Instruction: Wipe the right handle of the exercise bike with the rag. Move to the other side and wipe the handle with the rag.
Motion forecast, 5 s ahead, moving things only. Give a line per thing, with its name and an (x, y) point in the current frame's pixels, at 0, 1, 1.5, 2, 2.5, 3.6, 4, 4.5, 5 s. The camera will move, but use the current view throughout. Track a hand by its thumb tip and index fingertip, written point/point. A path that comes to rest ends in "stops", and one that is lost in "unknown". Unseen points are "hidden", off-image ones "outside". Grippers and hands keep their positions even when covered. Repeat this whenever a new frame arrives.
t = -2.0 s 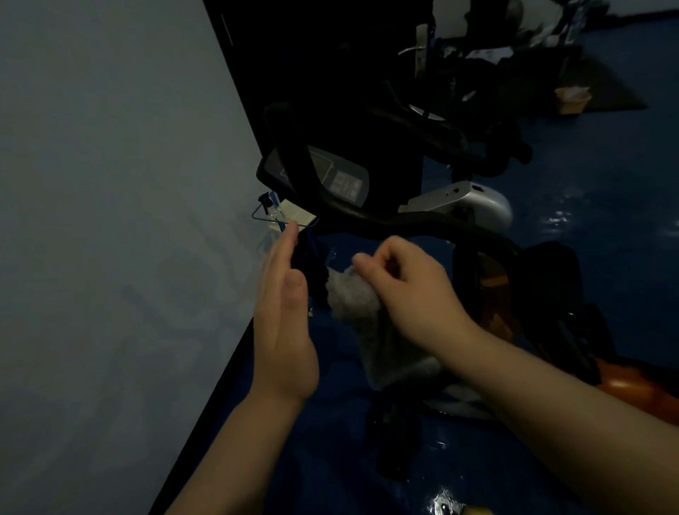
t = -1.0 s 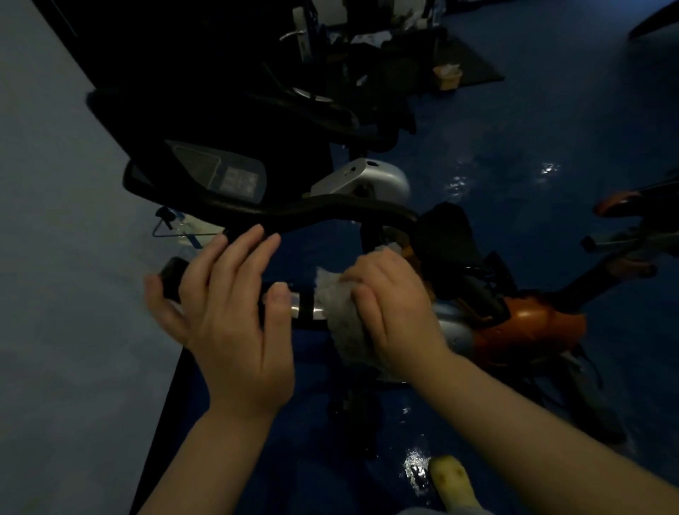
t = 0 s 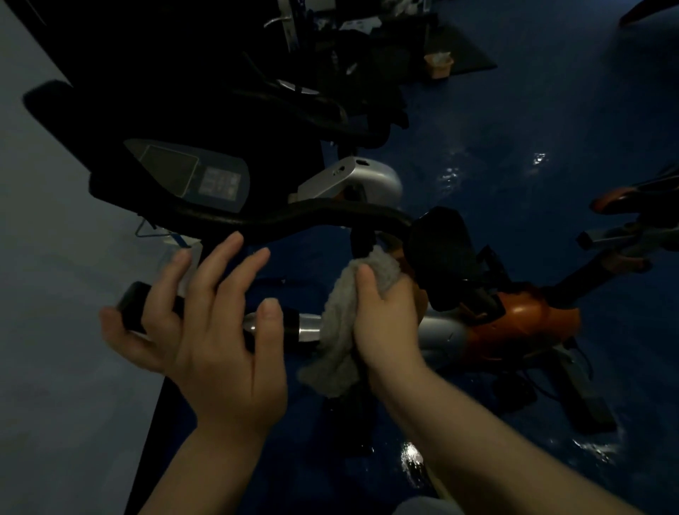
grey rag: (342, 321) (331, 311) (223, 316) (341, 310) (639, 471) outside outside outside outside
left hand: (262, 284)/(257, 247) (181, 313)/(148, 269) (149, 325)/(147, 268) (321, 327)/(307, 269) (626, 456)/(601, 393) outside outside outside outside
right hand: (362, 265)/(367, 261) (337, 290)/(347, 254) (221, 331)/(231, 296) (354, 323)/(352, 280) (634, 473)/(637, 457) outside outside outside outside

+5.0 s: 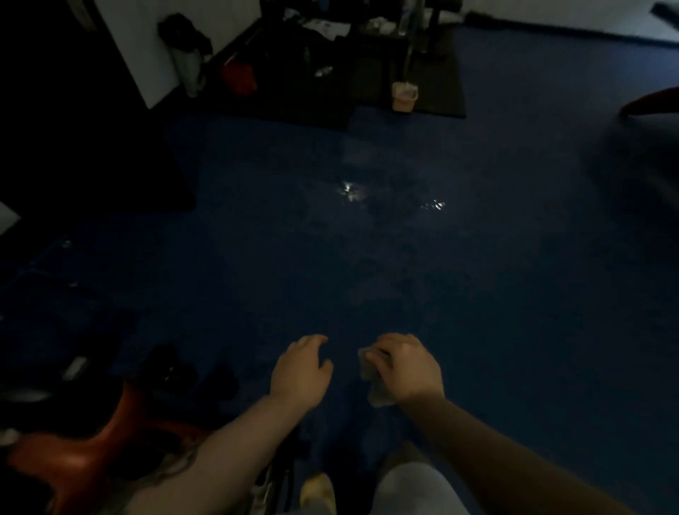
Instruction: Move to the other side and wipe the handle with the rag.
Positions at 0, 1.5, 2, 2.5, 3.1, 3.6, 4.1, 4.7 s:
grey rag: (373, 377) (138, 156) outside outside outside outside outside outside
left hand: (328, 353)/(324, 330) (106, 177)/(84, 176) outside outside outside outside outside outside
right hand: (373, 348)/(373, 357) (105, 140)/(108, 146) outside outside outside outside outside outside

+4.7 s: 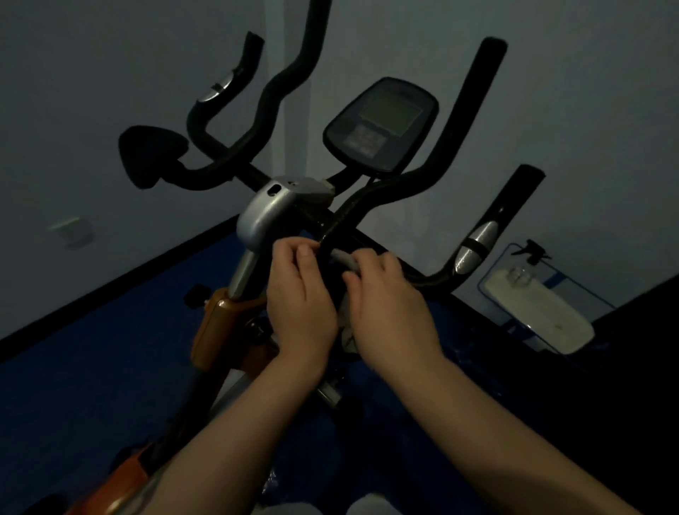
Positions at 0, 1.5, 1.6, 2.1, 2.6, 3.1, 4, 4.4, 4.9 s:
grey rag: (345, 292) (369, 256) (355, 254) (372, 258) (432, 274) (476, 240) (511, 151) (504, 195) (425, 285)
left hand: (303, 248)/(321, 250) (342, 244)/(344, 250) (342, 244)/(344, 250) (347, 241)/(352, 247) (420, 217)/(428, 221) (456, 217)/(464, 223) (492, 241)/(456, 254) (474, 235)/(461, 262) (392, 226)/(392, 213)
right hand: (345, 266)/(347, 260) (371, 259)/(371, 250) (352, 240)/(354, 242) (378, 265)/(368, 246) (438, 262)/(438, 261) (481, 212)/(477, 207) (526, 127)/(516, 135) (527, 181)/(515, 174) (433, 267)/(428, 261)

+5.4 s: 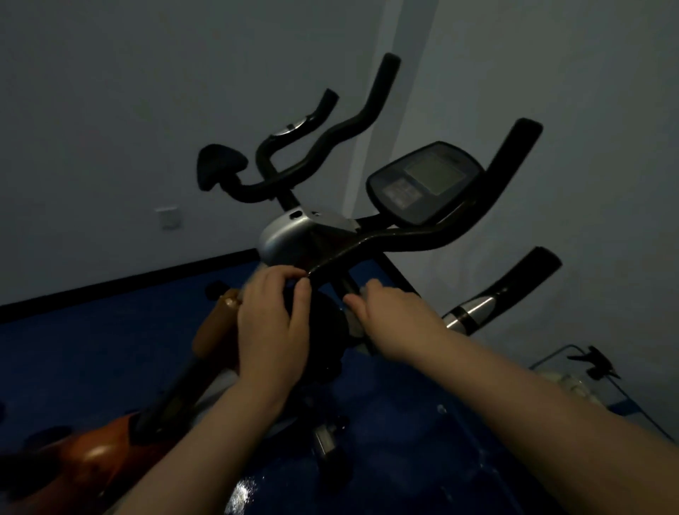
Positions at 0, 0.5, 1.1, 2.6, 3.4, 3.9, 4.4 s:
grey rag: (359, 319) (364, 299) (355, 290) (447, 321) (363, 328) (340, 253) (303, 262)
left hand: (303, 280)/(307, 274) (305, 279)/(310, 275) (317, 292)/(330, 283) (331, 288)/(341, 282) (310, 280)/(318, 271) (311, 280)/(302, 262) (295, 284)/(289, 278)
right hand: (345, 294)/(363, 291) (351, 314)/(361, 281) (345, 305)/(354, 270) (474, 286)/(470, 297) (352, 323)/(367, 293) (330, 253)/(327, 245) (299, 270)/(297, 252)

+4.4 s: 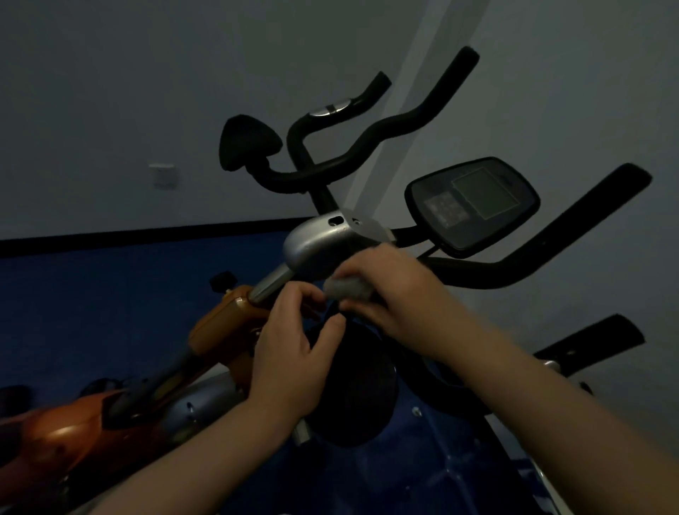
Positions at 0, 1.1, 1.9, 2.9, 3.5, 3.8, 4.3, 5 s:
grey rag: (348, 288) (352, 295) (398, 291) (436, 266) (518, 266) (552, 251) (536, 273) (562, 251)
left hand: (341, 317)/(329, 304) (340, 320)/(329, 309) (345, 326)/(331, 305) (380, 252)/(395, 249) (428, 236)/(447, 233) (452, 243)/(465, 245) (449, 247)/(461, 251) (505, 247)/(498, 256)
right hand: (344, 298)/(341, 272) (351, 293)/(344, 276) (408, 272)/(391, 254) (440, 268)/(430, 240) (524, 271)/(512, 237) (579, 247)/(565, 220) (556, 237)/(547, 216) (616, 221)/(626, 210)

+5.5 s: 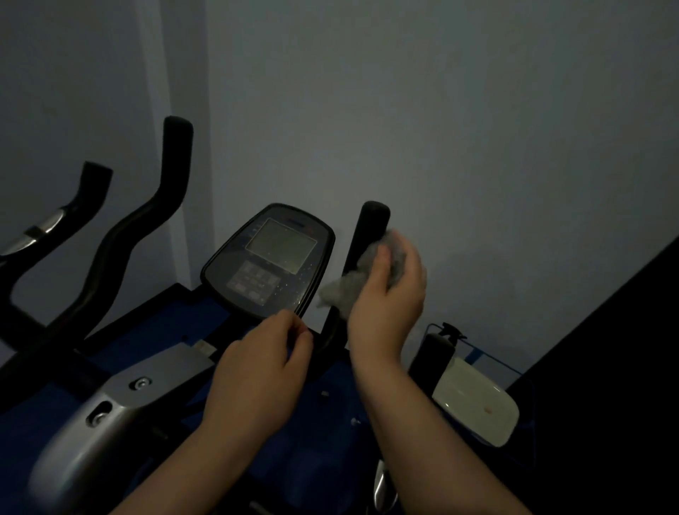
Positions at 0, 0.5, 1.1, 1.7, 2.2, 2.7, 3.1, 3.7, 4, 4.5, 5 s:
grey rag: (363, 278) (338, 238) (360, 340) (255, 434) (267, 493) outside (252, 485) (140, 430) (147, 413) (174, 435) (160, 411)
left hand: (310, 328)/(310, 343) (301, 334)/(303, 346) (254, 386)/(265, 369) (205, 388)/(216, 379) outside/(182, 498) outside/(148, 511) outside/(87, 513) (53, 476)/(59, 431) (53, 469)/(67, 426) (52, 465)/(59, 426) (53, 456)/(57, 425)
right hand: (385, 244)/(390, 227) (366, 256)/(341, 246) (356, 306)/(347, 283) (234, 434)/(227, 393) (241, 513)/(245, 463) outside/(238, 492) (214, 497)/(205, 462) (115, 459)/(133, 430) (108, 427)/(150, 397) (145, 456)/(168, 425) (135, 416)/(160, 391)

